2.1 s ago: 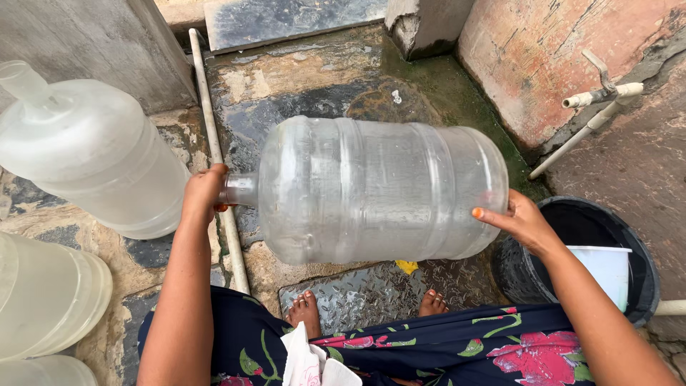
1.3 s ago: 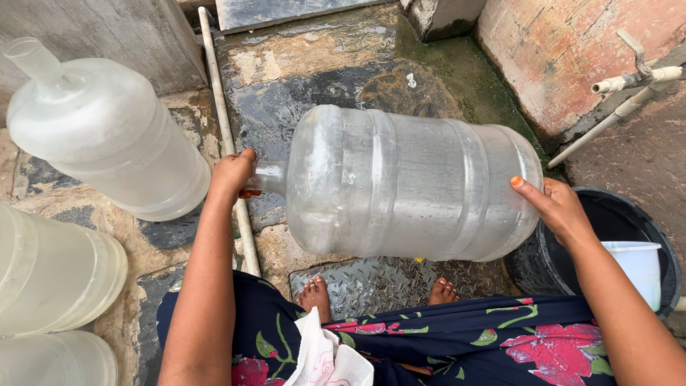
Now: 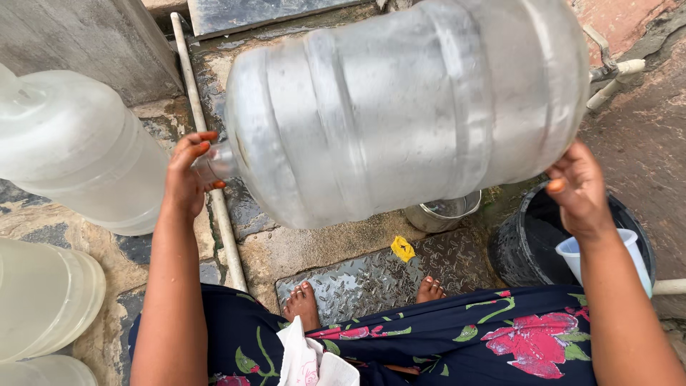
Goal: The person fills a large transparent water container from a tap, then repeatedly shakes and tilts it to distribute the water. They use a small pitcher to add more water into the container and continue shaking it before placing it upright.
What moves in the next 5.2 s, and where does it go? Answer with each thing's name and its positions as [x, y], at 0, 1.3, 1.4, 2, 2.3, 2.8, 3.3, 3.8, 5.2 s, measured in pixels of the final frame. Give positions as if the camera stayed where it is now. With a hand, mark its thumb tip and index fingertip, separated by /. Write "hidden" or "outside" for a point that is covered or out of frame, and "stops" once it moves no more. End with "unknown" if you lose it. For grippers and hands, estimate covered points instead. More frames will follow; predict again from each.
large transparent water container: [399, 109] [387, 151] [396, 128] [368, 186] [374, 170] [387, 189] [411, 125] [395, 164] [390, 193]
left hand: [202, 149]/[209, 136] [206, 156]/[214, 161] [180, 143]/[187, 141] [219, 166]/[216, 173] [221, 162]/[221, 165] [237, 171]/[235, 181] [201, 151]/[216, 150] [243, 163]/[238, 169] [225, 160]/[209, 162]
right hand: [550, 183]/[546, 134] [511, 174]/[518, 142] [557, 179]/[553, 145] [479, 196]/[477, 189] [487, 186]/[490, 172] [502, 172]/[501, 183] [547, 196]/[562, 132] [510, 176]/[513, 148] [532, 154]/[510, 168]

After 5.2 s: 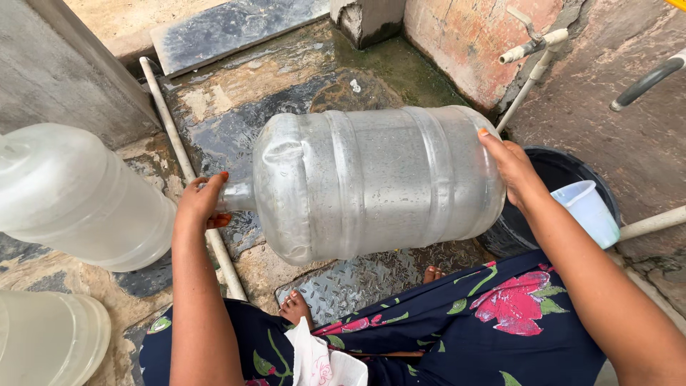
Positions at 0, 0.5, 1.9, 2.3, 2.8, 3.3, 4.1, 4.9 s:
large transparent water container: [373, 184] [397, 88] [384, 176] [379, 169] [380, 176] [381, 177] [374, 166] [384, 171]
left hand: [224, 176]/[208, 181] [180, 135]/[171, 105] [247, 163]/[245, 177] [246, 162]/[243, 176] [251, 168]/[247, 179] [252, 170]/[249, 181] [233, 167]/[233, 178] [240, 168]/[244, 172]
right hand: [486, 133]/[473, 149] [591, 150]/[566, 106] [482, 149]/[480, 159] [478, 147]/[476, 155] [475, 147]/[480, 159] [474, 146]/[485, 159] [472, 145]/[470, 138] [484, 150]/[484, 156]

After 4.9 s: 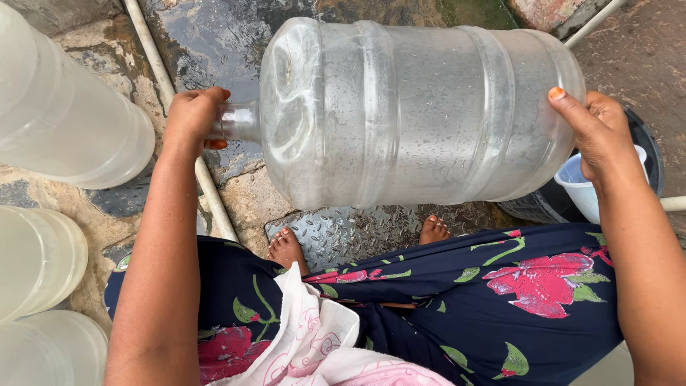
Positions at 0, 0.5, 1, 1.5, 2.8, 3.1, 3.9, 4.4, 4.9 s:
large transparent water container: [414, 115] [412, 112] [413, 111] [412, 115] [409, 118] [408, 119] [414, 114] [456, 55] [434, 52]
left hand: [220, 94]/[226, 98] [222, 90]/[224, 98] [224, 91]/[224, 100] [225, 92]/[225, 104] [227, 98]/[227, 110] [227, 101]/[225, 111] [227, 98]/[225, 108] [151, 35]/[186, 60] [118, 42]/[116, 31]
right hand: [559, 98]/[551, 105] [555, 95]/[550, 105] [554, 94]/[545, 104] [551, 97]/[544, 112] [545, 98]/[538, 111] [542, 98]/[543, 110] [551, 93]/[550, 105] [663, 96]/[663, 50] [626, 116]/[628, 81]

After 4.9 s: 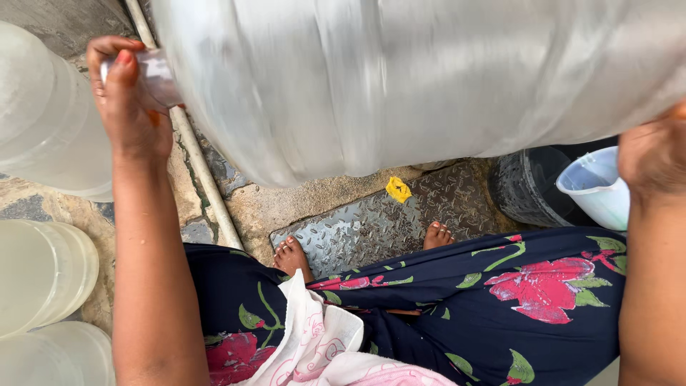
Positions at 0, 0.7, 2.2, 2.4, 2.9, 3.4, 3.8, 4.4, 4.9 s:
large transparent water container: [418, 59] [420, 56] [404, 106] [406, 103] [406, 108] [404, 125] [417, 39] [390, 78] [400, 64]
left hand: [140, 59]/[138, 50] [136, 44]/[144, 39] [211, 83]/[215, 90] [216, 83]/[219, 91] [223, 89]/[227, 98] [237, 111]/[239, 123] [151, 60]/[154, 54] [177, 89]/[189, 92] [169, 85]/[191, 96]
right hand: [598, 112]/[600, 81] [607, 91]/[624, 47] [539, 107]/[536, 107] [542, 105]/[535, 104] [535, 109]/[532, 113] [530, 109]/[528, 117] [599, 100]/[602, 77] [524, 126]/[543, 84] [529, 138]/[558, 72]

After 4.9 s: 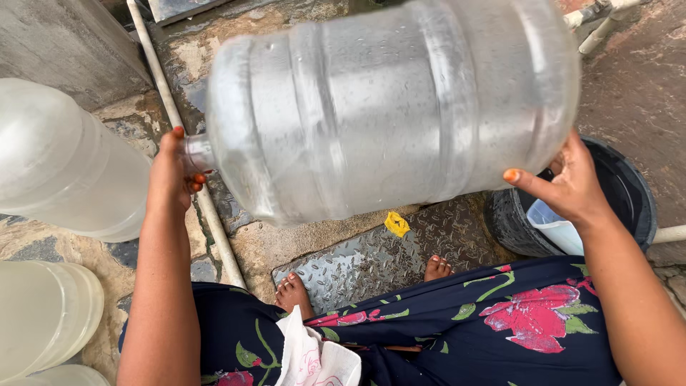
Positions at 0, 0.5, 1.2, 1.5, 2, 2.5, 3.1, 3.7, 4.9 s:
large transparent water container: [388, 112] [399, 81] [380, 92] [391, 123] [374, 104] [373, 163] [398, 127] [414, 106] [402, 164]
left hand: [178, 132]/[198, 140] [113, 119]/[135, 117] [122, 124]/[134, 120] [201, 141]/[208, 142] [130, 120]/[131, 121] [209, 156]/[212, 157] [195, 131]/[214, 142] [162, 121]/[183, 120] [217, 156]/[232, 170]
right hand: [510, 178]/[533, 118] [545, 178]/[573, 116] [550, 177]/[565, 117] [515, 161]/[531, 119] [572, 170]/[595, 115] [494, 175]/[498, 143] [524, 166]/[537, 131] [604, 172]/[620, 109] [530, 145]/[530, 136]

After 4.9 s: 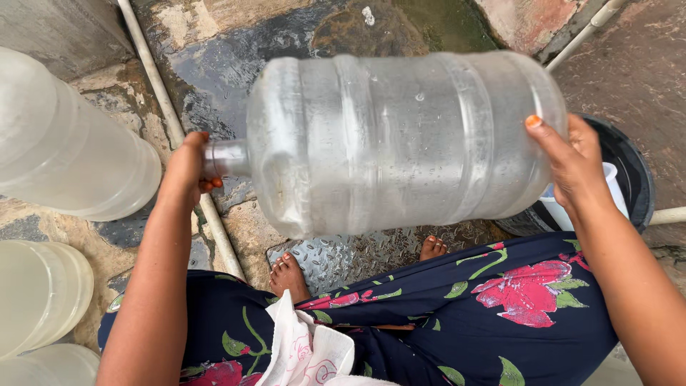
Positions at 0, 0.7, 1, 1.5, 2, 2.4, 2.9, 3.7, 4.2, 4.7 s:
large transparent water container: [399, 144] [390, 97] [375, 127] [413, 91] [414, 80] [410, 93] [399, 102] [390, 127] [391, 131] [384, 152]
left hand: [203, 134]/[220, 149] [159, 103]/[169, 114] [167, 119]/[177, 120] [162, 98]/[169, 105] [145, 89]/[150, 103] [152, 95]/[158, 105] [168, 103]/[175, 108] [202, 114]/[203, 125] [204, 103]/[201, 111] [219, 120]/[218, 132]
right hand: [535, 123]/[534, 114] [533, 143]/[556, 97] [515, 150]/[520, 121] [554, 140]/[585, 86] [559, 140]/[599, 84] [551, 140]/[585, 91] [543, 138]/[563, 93] [519, 135]/[520, 116] [527, 124]/[531, 110] [497, 120]/[491, 126]

